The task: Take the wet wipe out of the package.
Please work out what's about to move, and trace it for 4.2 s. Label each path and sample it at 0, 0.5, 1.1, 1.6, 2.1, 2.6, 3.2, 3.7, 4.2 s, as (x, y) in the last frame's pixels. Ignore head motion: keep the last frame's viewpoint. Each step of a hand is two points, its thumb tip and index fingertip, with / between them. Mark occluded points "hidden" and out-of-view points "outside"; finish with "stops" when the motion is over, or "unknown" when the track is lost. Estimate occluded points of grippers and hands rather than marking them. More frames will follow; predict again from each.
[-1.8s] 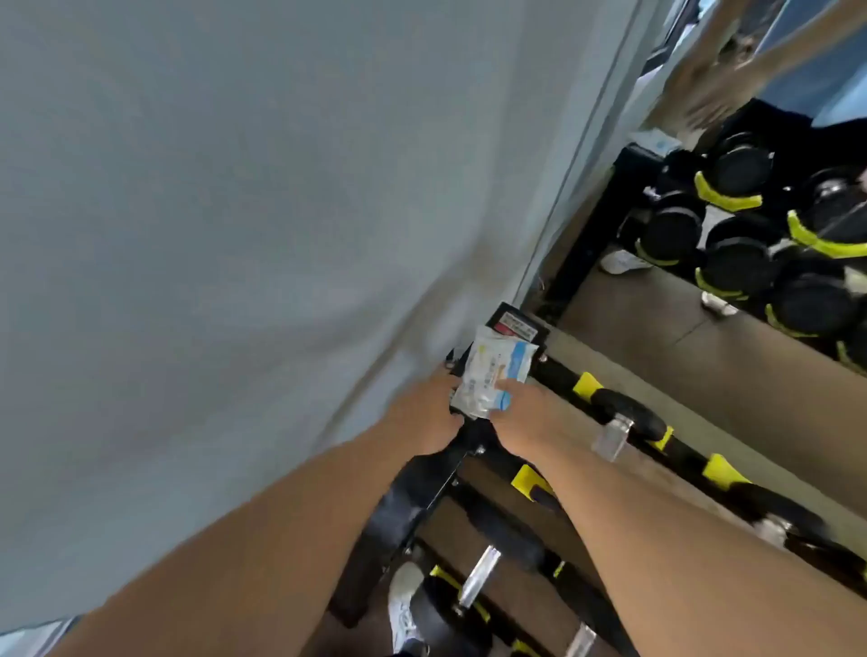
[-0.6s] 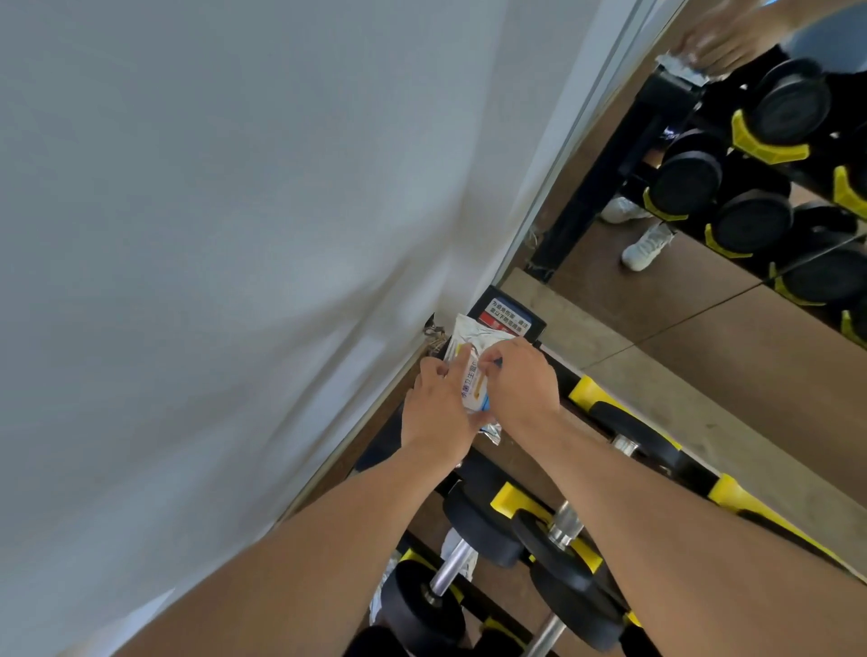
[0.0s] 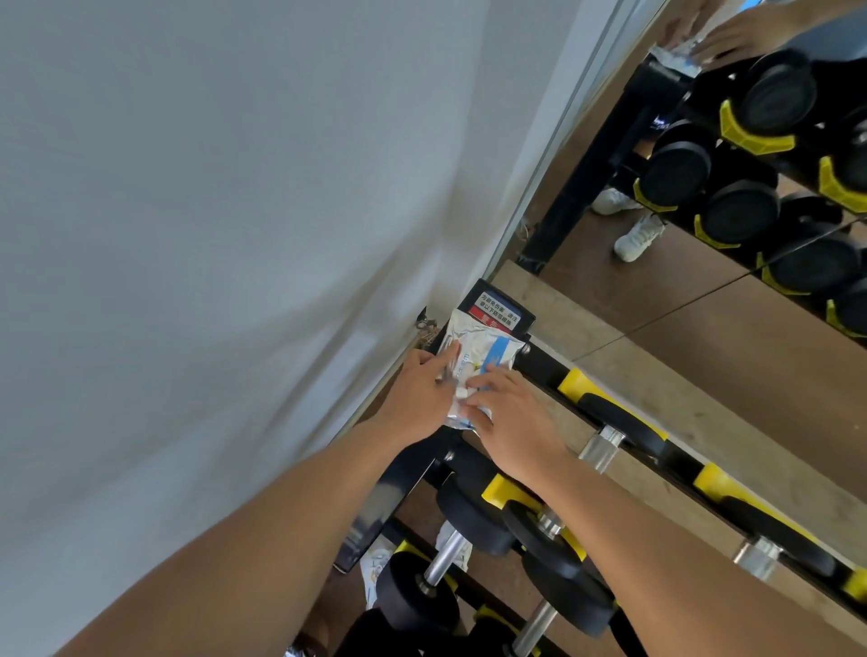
white and blue wet wipe package: (478, 366) (471, 362) (471, 365) (467, 367) (468, 367) (469, 368) (469, 390) (472, 359) (470, 359)
left hand: (452, 378)/(451, 338) (476, 396)/(452, 339) (483, 399)/(440, 348) (472, 397)/(443, 352) (475, 399)/(440, 350) (474, 400)/(442, 349) (481, 402)/(446, 359) (470, 400)/(444, 350) (465, 400)/(443, 351)
right hand: (467, 402)/(459, 402) (474, 379)/(470, 367) (470, 377)/(463, 371) (464, 386)/(466, 365) (471, 394)/(465, 381) (465, 378)/(466, 382) (530, 306)/(526, 308) (455, 368)/(466, 371) (473, 368)/(468, 360)

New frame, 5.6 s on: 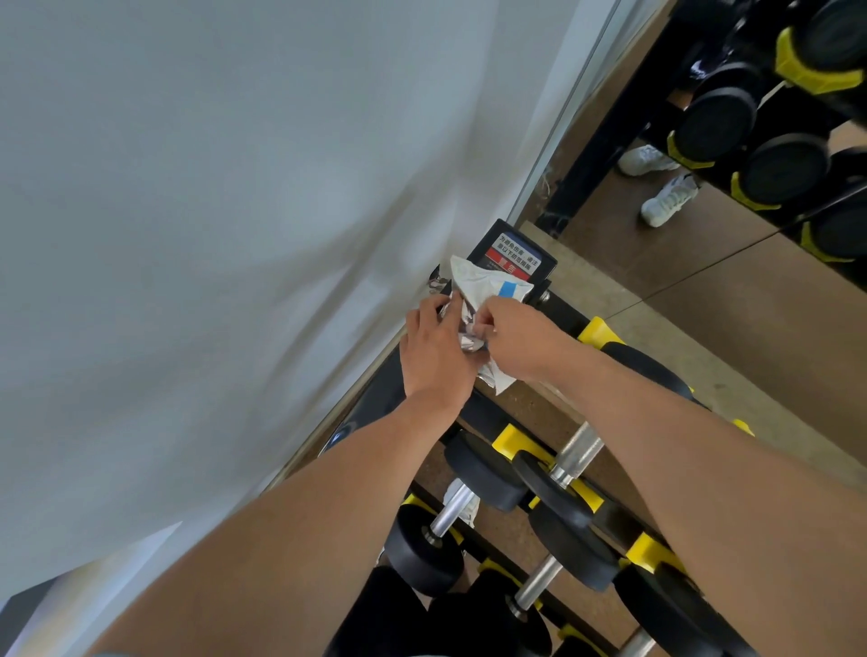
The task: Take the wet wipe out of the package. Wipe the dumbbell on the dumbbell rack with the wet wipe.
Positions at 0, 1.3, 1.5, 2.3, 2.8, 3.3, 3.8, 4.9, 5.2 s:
white and blue wet wipe package: (482, 307) (465, 329) (489, 320) (503, 288) (493, 291) stops
white wet wipe: (503, 377) (518, 444) (512, 446) (531, 444) (575, 475) (597, 473) (659, 521) (592, 429) (595, 404)
small crumpled white wet wipe: hidden (509, 385) (516, 392) (540, 394) (512, 415) (522, 478) (580, 503) (548, 422) (535, 430)
left hand: (478, 351)/(456, 296) (458, 368)/(446, 319) (484, 361)/(482, 304) (513, 313)/(510, 278) (523, 403)/(529, 396) (590, 407)/(583, 457) (642, 475)/(633, 473) (577, 415)/(580, 415) (558, 411)/(549, 411)
right hand: (475, 328)/(479, 329) (552, 411)/(539, 404) (549, 415)/(538, 409) (568, 407)/(554, 407) (606, 429)/(582, 431) (636, 470)/(608, 458) (690, 532)/(672, 528) (594, 436)/(582, 442) (625, 403)/(625, 401)

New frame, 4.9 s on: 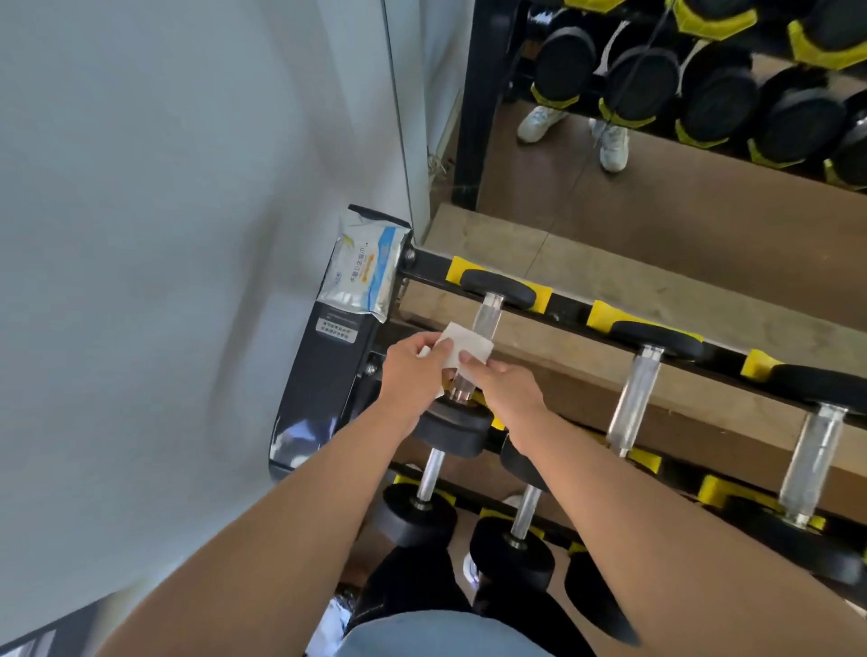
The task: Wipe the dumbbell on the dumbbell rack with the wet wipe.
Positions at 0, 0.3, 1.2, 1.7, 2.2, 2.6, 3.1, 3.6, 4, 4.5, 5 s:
white wet wipe: (465, 347) (469, 328) (494, 333) (468, 360) (470, 346) (441, 293) (454, 363) (460, 384) (527, 331) (518, 331) (472, 297)
left hand: (444, 339)/(450, 339) (434, 342)/(432, 346) (414, 340)/(425, 343) (395, 360)/(406, 352) (392, 369)/(404, 357) (392, 370)/(409, 355) (392, 370)/(413, 356) (398, 366)/(418, 354) stops
right hand: (464, 351)/(469, 362) (488, 317)/(494, 317) (507, 349)/(492, 351) (499, 362)/(474, 348) (492, 339)/(454, 327) (462, 294)/(441, 277) (469, 355)/(460, 374) (469, 406)/(441, 377) (520, 335)/(542, 336) (517, 331)/(516, 331) (504, 323)/(473, 282)

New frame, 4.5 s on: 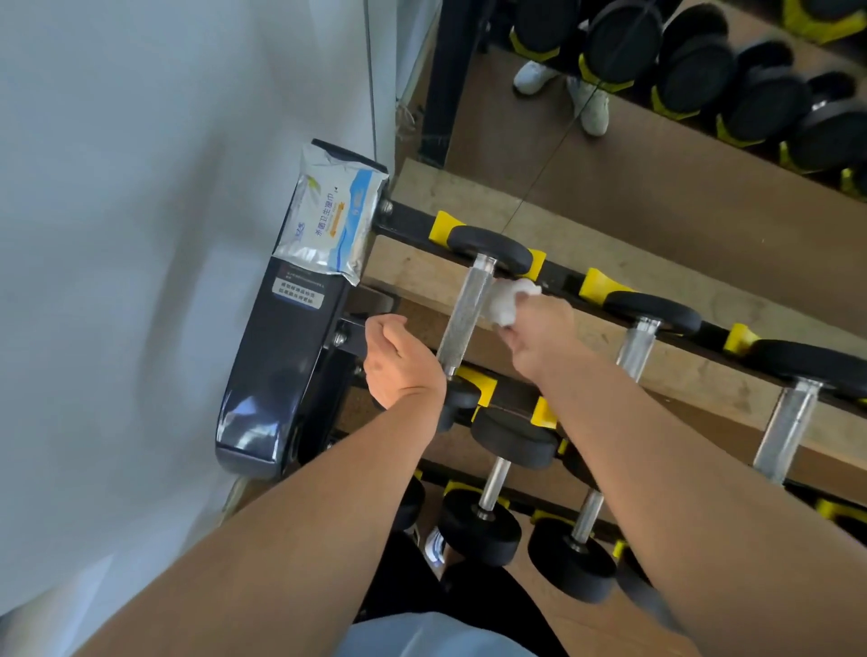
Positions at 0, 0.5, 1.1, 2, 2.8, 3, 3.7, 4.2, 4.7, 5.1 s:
white wet wipe: (509, 299) (470, 257) (552, 299) (619, 378) (640, 415) (677, 326) (731, 358) (636, 354) (660, 353) (624, 363)
left hand: (382, 330)/(404, 318) (380, 332)/(400, 319) (379, 333)/(401, 320) (534, 362)/(538, 373) (553, 410)/(569, 407) (553, 407)/(570, 403) (594, 379)/(595, 387) (587, 377)/(591, 376) (583, 380)/(586, 377) (583, 380)/(588, 383)
right hand: (509, 298)/(505, 299) (505, 289)/(472, 239) (521, 320)/(558, 300) (646, 400)/(604, 369) (643, 410)/(626, 416) (708, 339)/(677, 330) (734, 363)/(703, 375) (634, 344)/(625, 363) (668, 333)/(670, 359) (617, 375)/(615, 367)

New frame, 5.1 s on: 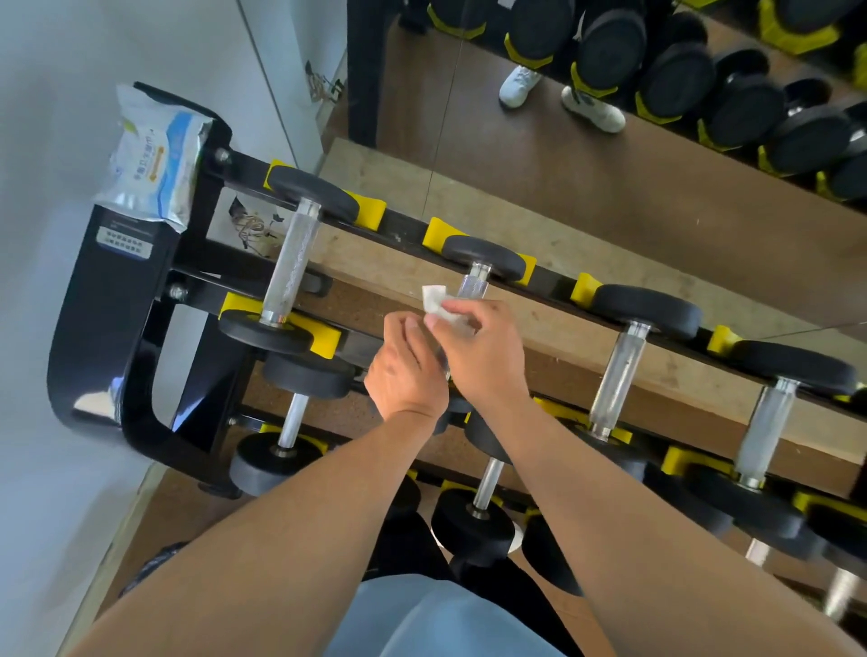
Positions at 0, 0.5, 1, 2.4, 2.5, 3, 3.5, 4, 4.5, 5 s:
white wet wipe: (443, 305) (447, 326) (444, 318) (477, 299) (441, 270) (467, 299) (452, 375) (447, 345) (493, 284) (485, 302)
left hand: (403, 323)/(416, 328) (408, 318)/(421, 346) (416, 319)/(411, 326) (396, 324)/(398, 321) (392, 324)/(396, 323) (385, 331)/(389, 324) (388, 334)/(392, 326) (392, 332)/(396, 324) (396, 330)/(400, 321) (398, 329)/(402, 320)
right hand: (432, 316)/(439, 311) (463, 343)/(473, 333) (451, 311)/(453, 323) (500, 307)/(489, 291) (473, 295)/(442, 272) (494, 284)/(475, 286) (459, 381)/(439, 372) (460, 380)/(436, 354) (498, 293)/(483, 294) (496, 312)/(486, 309)

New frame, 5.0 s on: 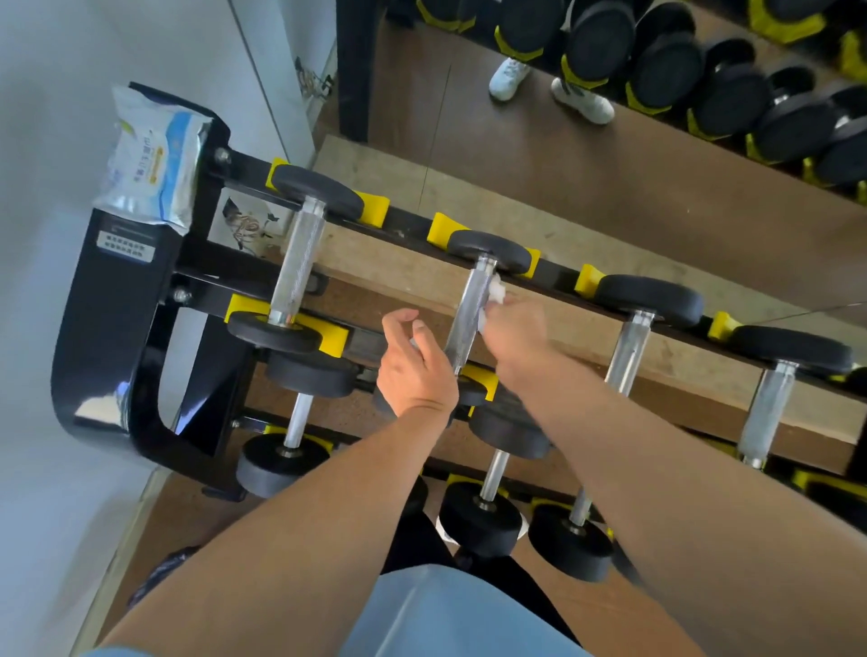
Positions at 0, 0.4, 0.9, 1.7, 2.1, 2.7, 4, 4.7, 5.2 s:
white wet wipe: (492, 297) (476, 384) (646, 409) (651, 369) (615, 351) (669, 377) (652, 314) (613, 326) (653, 339)
small crumpled white wet wipe: hidden hidden (570, 411) (579, 378) hidden hidden hidden hidden hidden
left hand: (408, 326)/(411, 317) (410, 325)/(410, 319) (608, 382)/(590, 390) (602, 360)/(601, 366) (587, 343)/(580, 362) (663, 354)/(665, 350) (553, 388)/(552, 376) stops
right hand: (504, 306)/(493, 304) (502, 392)/(471, 376) (668, 396)/(651, 389) (686, 376)/(702, 358) (659, 389)/(653, 349) (681, 370)/(667, 344) (683, 321)/(649, 319) (645, 331)/(608, 323) (686, 318)/(656, 329)

